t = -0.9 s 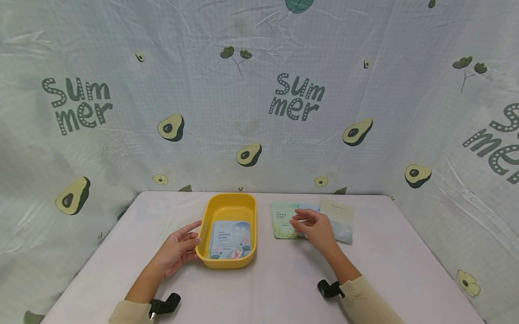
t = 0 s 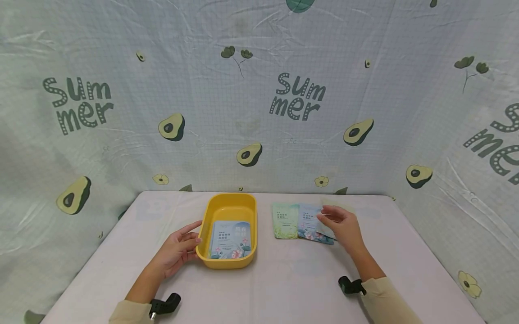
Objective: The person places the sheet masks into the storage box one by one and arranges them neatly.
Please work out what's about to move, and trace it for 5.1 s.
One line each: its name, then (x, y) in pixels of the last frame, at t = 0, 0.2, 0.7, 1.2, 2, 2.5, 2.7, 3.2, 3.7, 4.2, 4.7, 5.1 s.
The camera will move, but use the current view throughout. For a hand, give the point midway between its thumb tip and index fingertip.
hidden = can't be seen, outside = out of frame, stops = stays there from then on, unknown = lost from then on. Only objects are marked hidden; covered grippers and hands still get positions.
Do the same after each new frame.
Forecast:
right hand: (316, 212) (322, 210) (334, 205) (338, 204) (340, 207) stops

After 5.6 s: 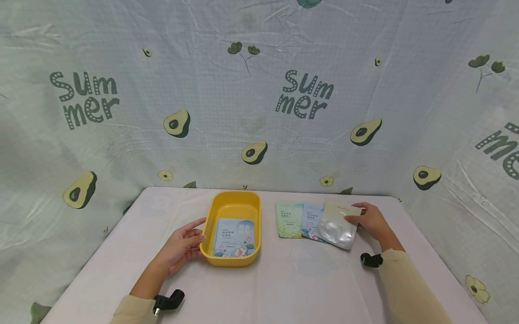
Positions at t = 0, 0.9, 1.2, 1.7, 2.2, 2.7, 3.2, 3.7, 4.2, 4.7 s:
beige and silver sheet mask packet: (339, 225) (337, 226) (336, 228) (327, 234) (315, 238) (304, 240) (293, 240) (279, 238) (265, 236) (254, 233)
right hand: (345, 213) (345, 213) (344, 213) (335, 217) (323, 219) (312, 221) (300, 220) (286, 217) (272, 213) (263, 210)

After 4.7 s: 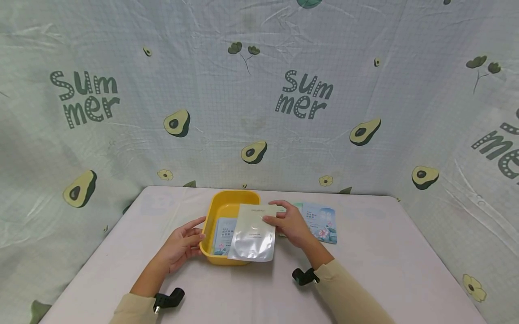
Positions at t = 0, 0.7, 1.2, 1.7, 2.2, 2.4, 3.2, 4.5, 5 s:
beige and silver sheet mask packet: (254, 232) (244, 229) (240, 228) (237, 229) (234, 230) stops
right hand: (262, 210) (253, 207) (245, 206) (244, 206) (243, 208) (244, 209) (256, 211) (285, 212) (294, 214)

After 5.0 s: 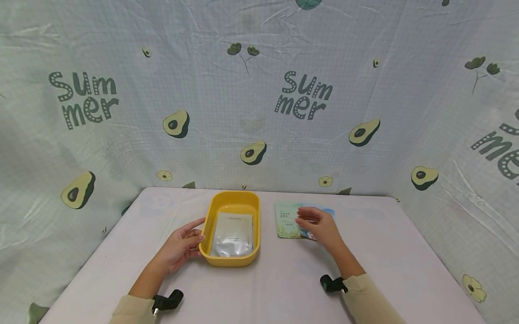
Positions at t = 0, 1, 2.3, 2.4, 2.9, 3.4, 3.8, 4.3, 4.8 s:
right hand: (293, 215) (313, 209) (321, 206) (322, 207) (323, 210) (322, 213) stops

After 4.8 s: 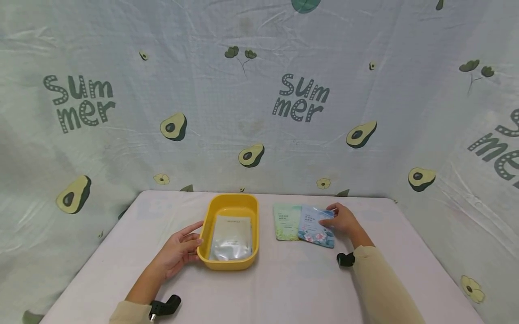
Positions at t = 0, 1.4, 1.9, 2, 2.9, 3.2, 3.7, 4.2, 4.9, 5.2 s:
blue floral sheet mask packet: (316, 227) (315, 228) (315, 229) (315, 229) (309, 236) (306, 238) (300, 240) (295, 240) (290, 238) (287, 237)
right hand: (321, 216) (323, 217) (322, 217) (322, 218) (315, 222) (312, 223) (306, 223) (301, 223) (295, 221) (292, 220)

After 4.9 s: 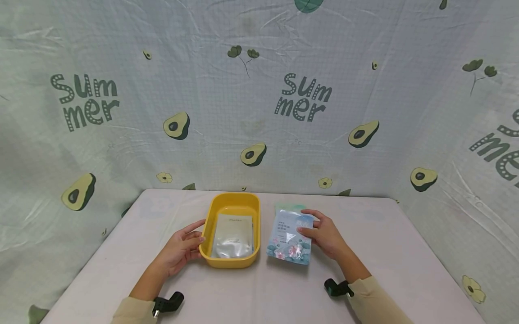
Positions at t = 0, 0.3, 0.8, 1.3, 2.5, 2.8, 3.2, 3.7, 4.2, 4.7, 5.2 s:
blue floral sheet mask packet: (291, 237) (289, 236) (280, 233) (270, 232) (250, 230) (244, 230) (241, 228) (238, 229) (235, 230) (233, 233) (232, 234)
right hand: (296, 220) (293, 219) (284, 216) (275, 214) (254, 211) (249, 212) (245, 210) (241, 209) (237, 211) (237, 214) (240, 215)

